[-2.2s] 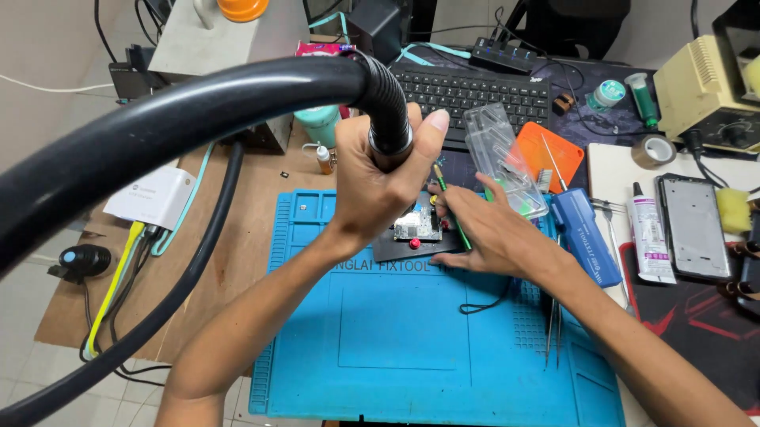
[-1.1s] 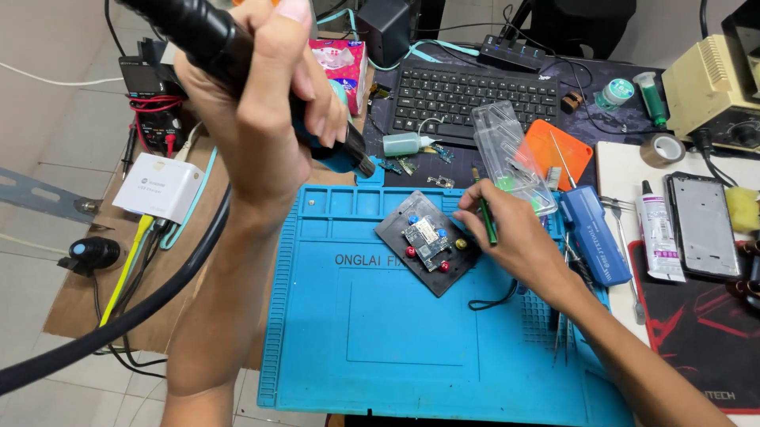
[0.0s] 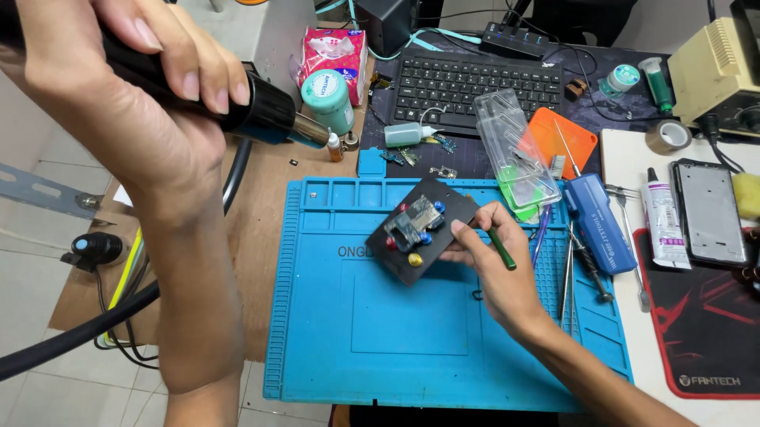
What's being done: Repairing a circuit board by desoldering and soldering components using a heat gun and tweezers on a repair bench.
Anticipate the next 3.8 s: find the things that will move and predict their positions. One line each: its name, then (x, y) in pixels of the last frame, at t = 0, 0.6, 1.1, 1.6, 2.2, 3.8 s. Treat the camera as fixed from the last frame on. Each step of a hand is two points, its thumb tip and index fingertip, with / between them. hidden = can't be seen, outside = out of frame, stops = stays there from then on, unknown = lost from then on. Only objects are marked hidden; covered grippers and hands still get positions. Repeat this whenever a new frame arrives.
black hot air gun with hose: (196, 85) (210, 86) (340, 117) (374, 122) (376, 118) (410, 150)
dark holder plate with circuit board: (420, 229) (445, 207) stops
green-handled precision knife: (498, 243) (508, 283) hidden hidden hidden hidden
left hand: outside/(135, 46) outside/(193, 67) (370, 29)/(346, 109) (415, 54)/(382, 126) (422, 59)/(391, 131) (463, 112)/(438, 174)
right hand: (458, 224)/(484, 235) (486, 278)/(496, 291) outside/(746, 301) unknown

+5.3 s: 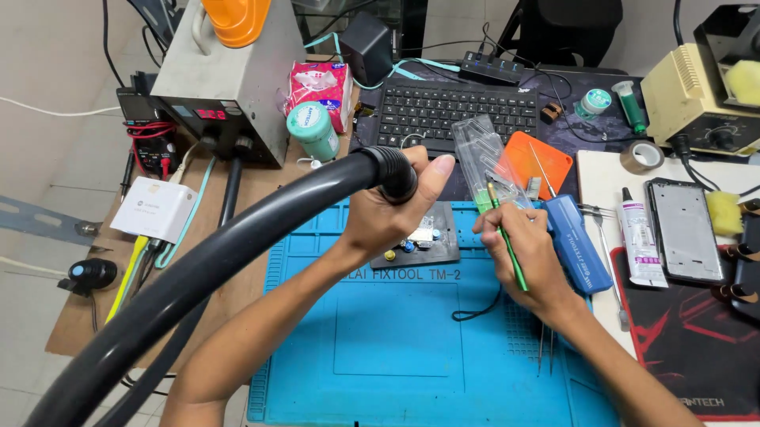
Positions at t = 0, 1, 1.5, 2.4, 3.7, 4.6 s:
black hot air gun with hose: (399, 190) (407, 169) (414, 170) (425, 171) stops
left hand: (446, 163)/(422, 204) (450, 156)/(435, 176) (458, 154)/(440, 179) (475, 161)/(451, 189) (469, 161)/(442, 191) (465, 160)/(448, 190)
right hand: (480, 237)/(489, 241) (496, 231)/(487, 227) (493, 234)/(486, 229) (495, 233)/(486, 227) (496, 231)/(486, 226) (499, 228)/(488, 223)

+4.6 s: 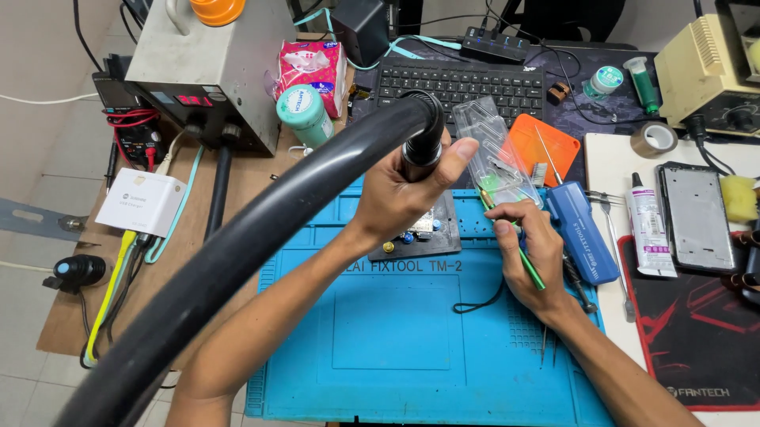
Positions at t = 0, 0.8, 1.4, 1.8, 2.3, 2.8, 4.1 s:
black hot air gun with hose: (420, 160) (400, 157) (408, 154) (412, 157) (413, 160) (421, 163) (412, 157)
green-handled precision knife: (515, 242) (515, 237) (514, 237) (514, 238) (514, 238) (512, 237) (471, 261)
left hand: (468, 149)/(450, 181) (442, 125)/(436, 157) (457, 131)/(444, 167) (463, 141)/(448, 166) (463, 145)/(449, 167) (471, 142)/(453, 171) (463, 133)/(440, 167)
right hand: (503, 219)/(492, 213) (497, 220)/(483, 221) (498, 221)/(483, 221) (500, 221)/(483, 222) (499, 220)/(483, 221) (496, 220)/(481, 222) (453, 252)/(450, 244)

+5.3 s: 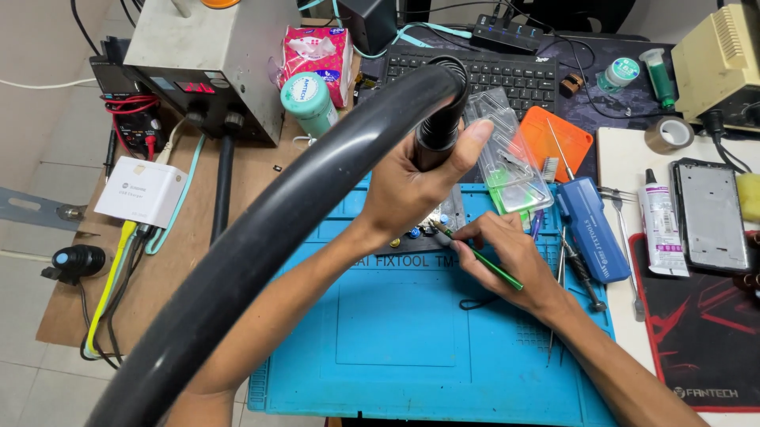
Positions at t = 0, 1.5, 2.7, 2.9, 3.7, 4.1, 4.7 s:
green-handled precision knife: (477, 255) (463, 261) (462, 263) (462, 263) (479, 260) stops
left hand: (485, 136)/(463, 171) (479, 129)/(456, 160) (475, 124)/(458, 150) (482, 126)/(459, 151) (485, 136)/(469, 162) (478, 127)/(456, 155) (473, 128)/(453, 153)
right hand: (456, 244)/(452, 236) (447, 256)/(453, 257) (445, 258)/(455, 259) (444, 258)/(455, 261) (456, 247)/(460, 250) stops

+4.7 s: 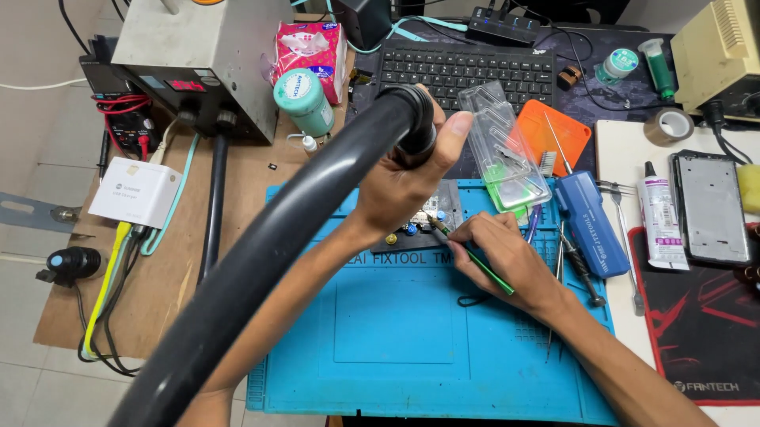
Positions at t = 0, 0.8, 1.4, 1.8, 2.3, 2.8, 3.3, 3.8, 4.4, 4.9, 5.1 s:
black hot air gun with hose: (414, 147) (412, 147) (411, 141) (417, 143) (317, 107) (313, 104) (306, 101) (306, 102) (265, 123) (104, 200) (39, 195)
green-handled precision knife: (471, 256) (466, 255) (458, 260) (457, 261) (485, 259) (477, 260) (475, 259) (472, 254) (484, 243) (443, 275) (380, 304)
left hand: (466, 123)/(446, 149) (465, 124)/(442, 151) (464, 117)/(436, 152) (471, 121)/(440, 160) (313, 24)/(313, 73) (293, 18)/(302, 72) (279, 18)/(290, 70) (280, 22)/(294, 72) (217, 50)/(254, 95) outside/(16, 204) outside
right hand: (447, 244)/(451, 246) (447, 247)/(447, 243) (444, 245)/(459, 258) (445, 246)/(456, 256) (466, 242)/(473, 245) (457, 248)/(462, 246) (455, 249)/(459, 245) (454, 245)/(456, 242) (465, 232)/(469, 227) (410, 276)/(413, 255) (355, 306)/(365, 285)

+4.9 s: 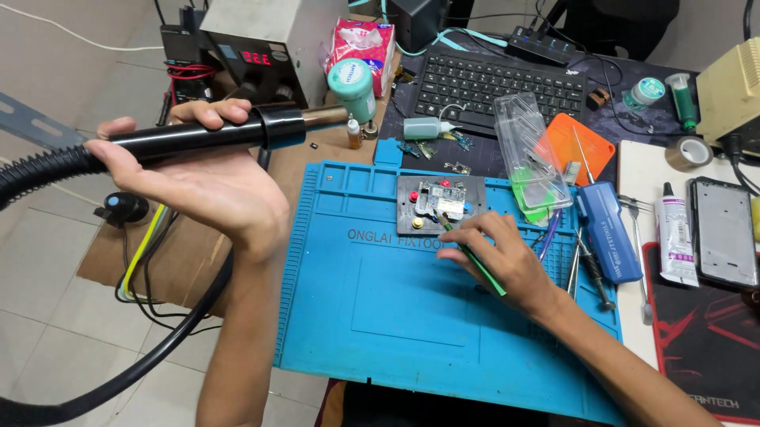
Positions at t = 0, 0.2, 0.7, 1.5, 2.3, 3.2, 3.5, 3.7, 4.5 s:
black hot air gun with hose: (214, 130) (173, 115) (104, 75) (161, 44) (205, 49) (206, 39) stops
green-handled precision knife: (473, 257) (413, 274) (243, 273) (337, 291) (339, 294) (575, 195) (554, 202) (538, 214) (538, 221)
left hand: (93, 152)/(143, 123) (16, 149)/(75, 117) outside/(17, 80) (138, 98)/(151, 90) (188, 100)/(217, 101) (438, 124)/(444, 128) (485, 141)/(482, 140) (476, 170)/(470, 152) (419, 243)/(423, 181)
right hand: (441, 256)/(446, 237) (391, 272)/(400, 257) (256, 253)/(223, 254) (338, 298)/(357, 273) (350, 292)/(343, 280) (574, 191)/(577, 189) (565, 212)/(557, 202) (550, 226)/(535, 210) (542, 226)/(538, 201)

